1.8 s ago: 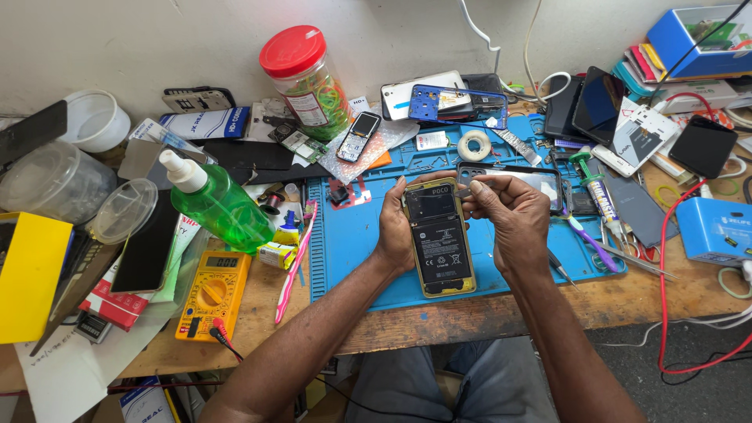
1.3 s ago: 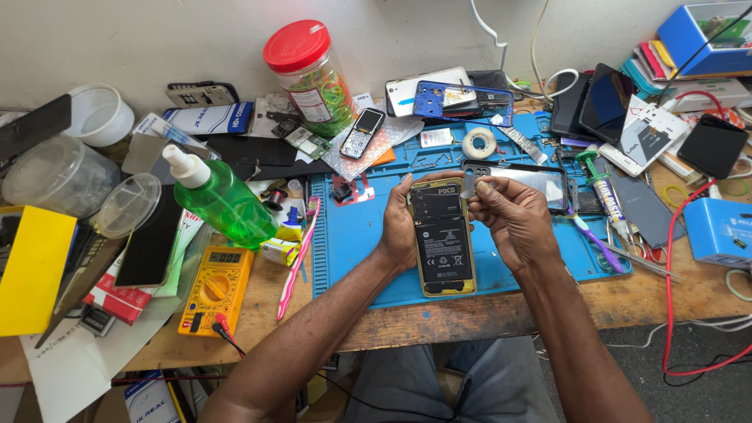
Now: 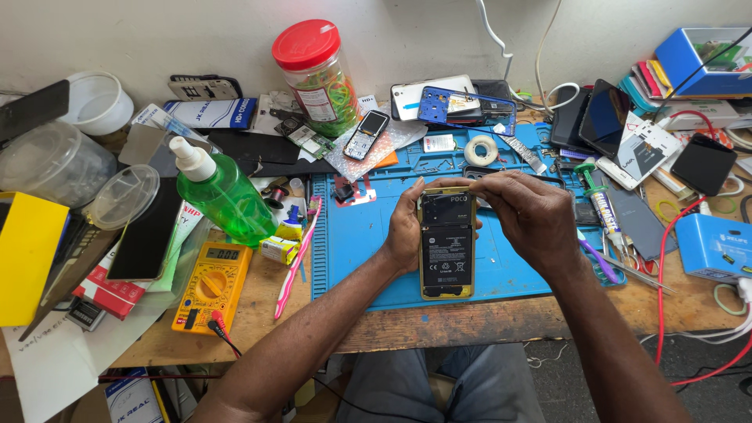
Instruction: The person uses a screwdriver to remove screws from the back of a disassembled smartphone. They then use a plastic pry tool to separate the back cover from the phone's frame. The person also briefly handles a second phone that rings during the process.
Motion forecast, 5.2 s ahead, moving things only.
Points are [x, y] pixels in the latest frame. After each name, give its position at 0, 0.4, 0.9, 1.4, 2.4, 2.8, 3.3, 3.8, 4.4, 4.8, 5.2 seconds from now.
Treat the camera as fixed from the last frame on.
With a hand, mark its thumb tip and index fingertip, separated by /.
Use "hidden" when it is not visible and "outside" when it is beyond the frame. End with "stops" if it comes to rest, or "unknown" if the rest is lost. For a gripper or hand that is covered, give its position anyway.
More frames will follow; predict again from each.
yellow opened smartphone: [448, 244] [449, 246] [449, 247] [447, 244] [448, 246] [449, 246] [439, 240] [439, 235] [440, 210] [479, 208] [437, 191]
small thin pry blade: [470, 189] [475, 188] [473, 185] [473, 184] [439, 189] [443, 189] [462, 210] [481, 230] [473, 175] [467, 139] [495, 216]
black POCO motherboard cover plate: [447, 209] [451, 212] [450, 212] [448, 211] [448, 211] [451, 213] [435, 204] [431, 198] [413, 185] [476, 250] [451, 230]
left hand: [418, 181]/[467, 185] [423, 182]/[470, 185] [424, 181]/[461, 191] [421, 179]/[463, 187] [419, 177]/[462, 188] [422, 178]/[470, 190] [406, 175]/[454, 176] [401, 172]/[447, 168] [396, 185]/[417, 152] [475, 216]/[487, 200] [423, 180]/[452, 176]
right hand: [481, 192]/[478, 183] [482, 179]/[475, 166] [477, 175]/[466, 166] [479, 176]/[472, 162] [455, 194]/[447, 184] [449, 179]/[443, 171] [454, 210]/[444, 202] [494, 232]/[496, 221] [496, 225]/[484, 221] [475, 128]/[475, 128] [508, 213]/[513, 201]

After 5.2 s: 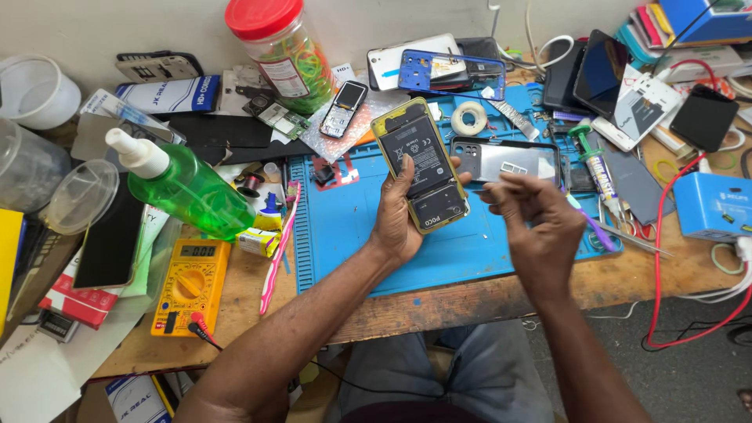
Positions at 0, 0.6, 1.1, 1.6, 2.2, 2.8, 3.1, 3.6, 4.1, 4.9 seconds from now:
small thin pry blade: [484, 189] [472, 194] [463, 188] [466, 187] [469, 181] [463, 185] [462, 183] [464, 183] [465, 183] [469, 195]
left hand: [404, 156]/[436, 147] [399, 158]/[434, 151] [403, 164]/[431, 152] [396, 165]/[426, 153] [392, 161]/[429, 153] [397, 166]/[427, 153] [402, 172]/[430, 155] [394, 162]/[432, 155] [396, 161]/[437, 158] [387, 155]/[423, 145]
right hand: [498, 186]/[503, 172] [477, 193]/[481, 182] [461, 196]/[469, 183] [464, 191]/[473, 188] [483, 178]/[482, 174] [469, 184]/[475, 179] [461, 187]/[470, 186] [474, 175]/[472, 171] [473, 175]/[468, 169] [480, 190]/[481, 182]

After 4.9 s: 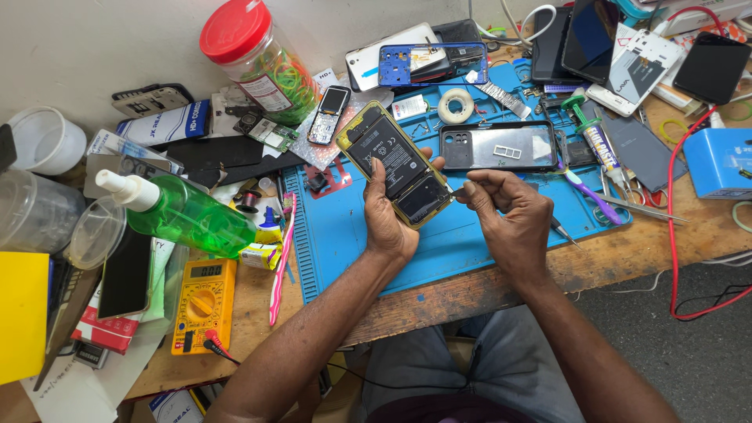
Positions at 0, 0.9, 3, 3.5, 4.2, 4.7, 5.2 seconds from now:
yellow opened smartphone: [394, 166] [397, 164] [423, 139] [418, 156] [402, 153] [446, 145] [458, 175]
small thin pry blade: [458, 192] [462, 193] hidden hidden [487, 202] hidden hidden
black POCO motherboard cover plate: [423, 201] [424, 201] hidden hidden [517, 148] hidden hidden
left hand: [370, 161]/[407, 146] [375, 161]/[417, 151] [403, 151]/[433, 147] [382, 149]/[434, 139] [365, 150]/[418, 133] [384, 148]/[422, 116] [136, 260]/[75, 234]

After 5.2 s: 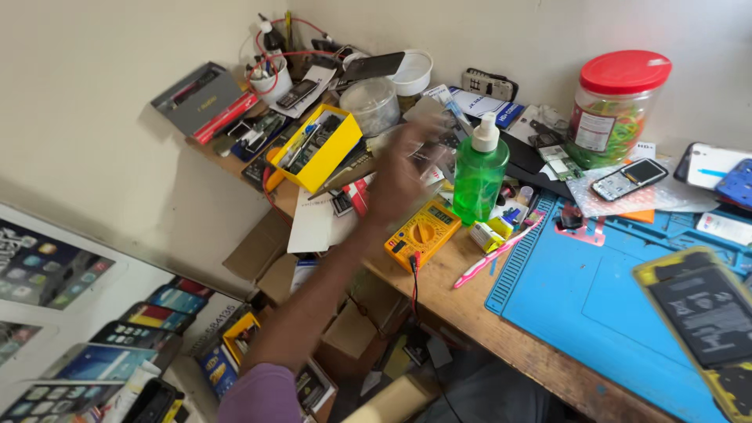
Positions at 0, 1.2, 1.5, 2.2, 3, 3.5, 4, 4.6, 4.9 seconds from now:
yellow opened smartphone: [709, 329] [688, 336] [685, 331] [694, 330] [700, 335] [685, 333] [695, 351] [686, 330] [687, 336]
black touchscreen phone with call display: hidden [406, 178] [520, 279] [524, 276] [536, 280] [531, 281] [420, 237] [412, 180] [415, 188]
left hand: [446, 167]/[443, 126] [406, 205]/[381, 144] [497, 313]/[491, 237] [510, 340]/[498, 288] [514, 342]/[520, 295] [520, 329]/[514, 271] [414, 280]/[387, 234] [425, 222]/[415, 213] [485, 253]/[483, 232]
right hand: outside/[750, 345] [746, 390]/[745, 380] [742, 381]/[743, 373] [751, 395]/outside outside outside [744, 395]/[743, 383] outside/[750, 389] outside

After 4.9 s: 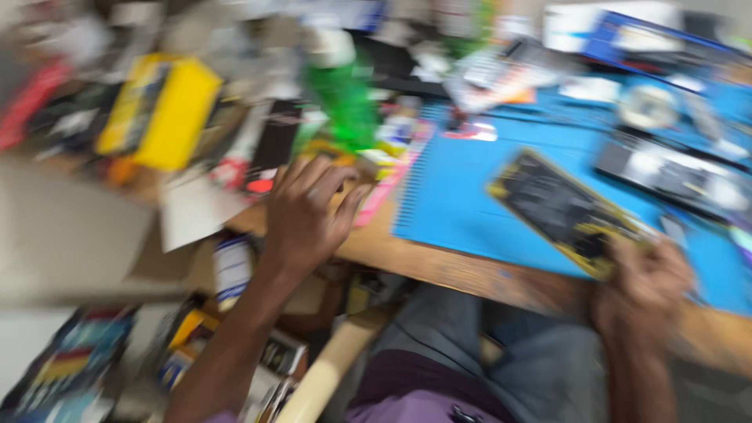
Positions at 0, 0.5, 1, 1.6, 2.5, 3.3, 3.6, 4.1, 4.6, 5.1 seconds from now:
yellow opened smartphone: [566, 211] [545, 228] [600, 184] [519, 228] stops
left hand: [370, 200]/[360, 179] [493, 259]/[504, 183] [456, 251]/[436, 195] [455, 245]/[457, 202] [446, 229]/[444, 189] [440, 224]/[443, 189] [438, 226]/[443, 190] [439, 225]/[446, 190] [474, 238]/[486, 213] [487, 251]/[490, 241]
right hand: [621, 246]/[619, 248] [632, 232]/[607, 216] [613, 164]/[602, 143] [505, 208]/[504, 191] [503, 238]/[475, 229] [502, 246]/[463, 233] [509, 245]/[469, 234] [503, 251]/[470, 237] [568, 279]/[575, 256] [578, 288]/[590, 269]

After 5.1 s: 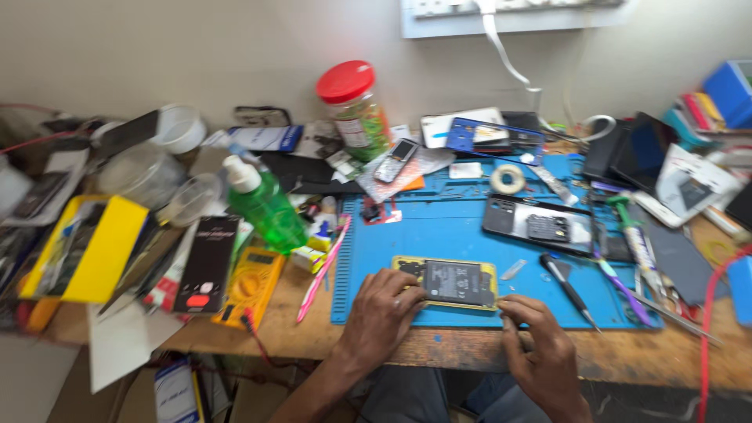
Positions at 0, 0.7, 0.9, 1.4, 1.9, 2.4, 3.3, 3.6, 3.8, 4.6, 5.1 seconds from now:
black precision screwdriver: [569, 289] [569, 289] [569, 289] [569, 289] [569, 289] [563, 277] [561, 227] [544, 244] [526, 241] [520, 235] [518, 235]
left hand: [422, 306]/[422, 297] [425, 306]/[426, 293] [423, 305]/[425, 289] [414, 309]/[415, 299] [481, 358]/[489, 336] [480, 272]/[485, 257] [444, 301]/[447, 246] [477, 250]/[483, 229] [499, 254]/[503, 228] [504, 255]/[502, 234] [498, 252]/[507, 228]
right hand: [505, 321]/[507, 301] [515, 317]/[508, 303] [521, 320]/[513, 306] [518, 324]/[511, 309] [542, 301]/[543, 284] [557, 275]/[555, 258] [540, 237]/[542, 232] [529, 255]/[574, 224] [512, 252]/[546, 220] [503, 252]/[534, 218] [498, 253]/[531, 219]

